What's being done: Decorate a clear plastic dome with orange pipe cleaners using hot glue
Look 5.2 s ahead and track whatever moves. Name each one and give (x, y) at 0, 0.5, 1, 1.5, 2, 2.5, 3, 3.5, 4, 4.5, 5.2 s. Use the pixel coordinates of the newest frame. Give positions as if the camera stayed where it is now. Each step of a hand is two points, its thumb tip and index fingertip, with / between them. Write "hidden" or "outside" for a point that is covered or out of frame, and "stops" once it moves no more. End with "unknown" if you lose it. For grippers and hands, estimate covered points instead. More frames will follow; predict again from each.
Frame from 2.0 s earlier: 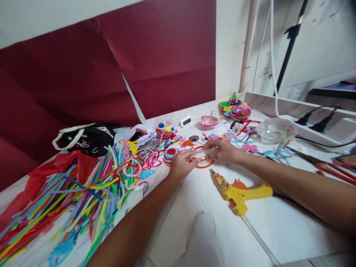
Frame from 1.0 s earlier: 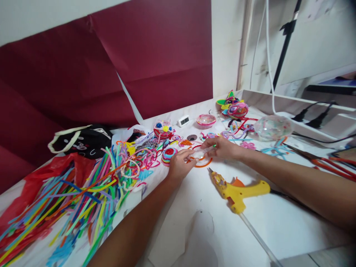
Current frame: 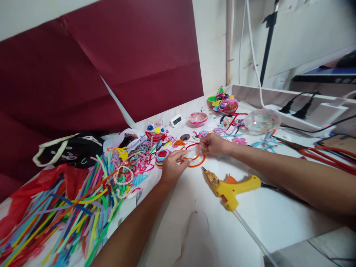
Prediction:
left hand: (190, 160)/(188, 152) (189, 159)/(188, 152) (190, 160)/(189, 152) (191, 160)/(190, 153) (192, 160)/(191, 152) (192, 160)/(191, 153) (190, 160)/(190, 153) (188, 160)/(190, 153) (185, 163)/(187, 155) (185, 164)/(184, 158) (185, 164)/(184, 158)
right hand: (202, 152)/(200, 153) (201, 152)/(202, 152) (204, 155)/(194, 150) (205, 155)/(192, 151) (200, 157)/(193, 150) stops

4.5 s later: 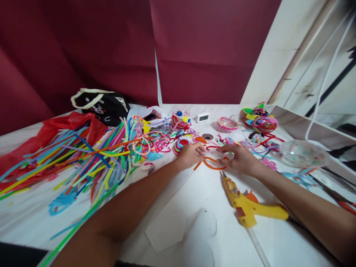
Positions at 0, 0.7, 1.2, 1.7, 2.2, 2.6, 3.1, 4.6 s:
left hand: (202, 160)/(205, 154) (203, 160)/(205, 154) (210, 163)/(210, 151) (210, 169)/(211, 147) (214, 160)/(215, 148) (214, 159)/(214, 149) (213, 159)/(213, 149) (217, 162)/(216, 150)

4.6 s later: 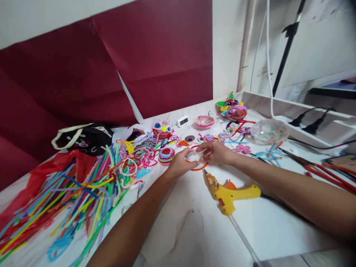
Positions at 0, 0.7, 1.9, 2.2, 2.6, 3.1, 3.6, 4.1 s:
clear plastic dome: (195, 156) (194, 156) (194, 156) (193, 154) (189, 148) (189, 141) (201, 130) (197, 128)
orange pipe cleaner: (199, 168) (200, 168) (199, 168) (199, 167) (196, 161) (194, 156) (196, 142) (189, 137)
left hand: (198, 163)/(196, 152) (198, 163)/(195, 148) (198, 164)/(195, 147) (197, 164)/(192, 143) (195, 159)/(187, 133) (195, 153)/(186, 123) (185, 144)/(183, 138) (200, 137)/(197, 134)
right hand: (203, 159)/(197, 153) (211, 155)/(205, 153) (200, 161)/(195, 148) (199, 161)/(194, 144) (196, 154)/(194, 133) (197, 147)/(198, 121) (204, 130)/(208, 116) (202, 131)/(207, 118)

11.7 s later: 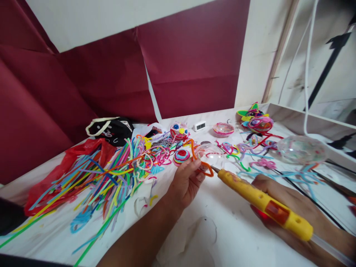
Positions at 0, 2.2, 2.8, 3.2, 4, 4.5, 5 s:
clear plastic dome: (209, 156) (210, 157) (212, 159) (199, 150) (198, 152) (199, 154) (198, 155)
orange pipe cleaner: (202, 163) (202, 164) (203, 165) (193, 157) stops
left hand: (201, 159)/(200, 157) (202, 163)/(202, 158) (206, 164)/(206, 158) (191, 155)/(190, 155) (192, 155)/(190, 157) (195, 157)/(194, 159) (194, 157)/(193, 159)

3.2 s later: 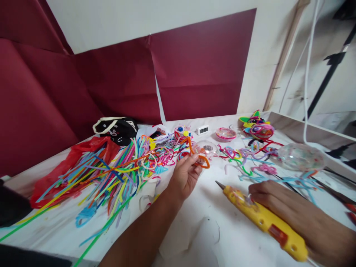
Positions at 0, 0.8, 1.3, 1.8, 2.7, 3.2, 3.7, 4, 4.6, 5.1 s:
clear plastic dome: (206, 151) (205, 153) (205, 155) (205, 156) (204, 160) (206, 163) (207, 163) (208, 162) stops
orange pipe cleaner: (200, 157) (201, 158) (201, 160) (200, 160) (202, 166) (204, 171) (205, 171) (206, 170) stops
left hand: (198, 155)/(197, 156) (199, 156)/(197, 157) (202, 157)/(201, 159) (201, 157)/(200, 159) (202, 161)/(202, 161) (203, 162)/(206, 165) (201, 160)/(202, 164) (200, 160)/(201, 162) (200, 159)/(199, 161) (200, 159)/(196, 160)

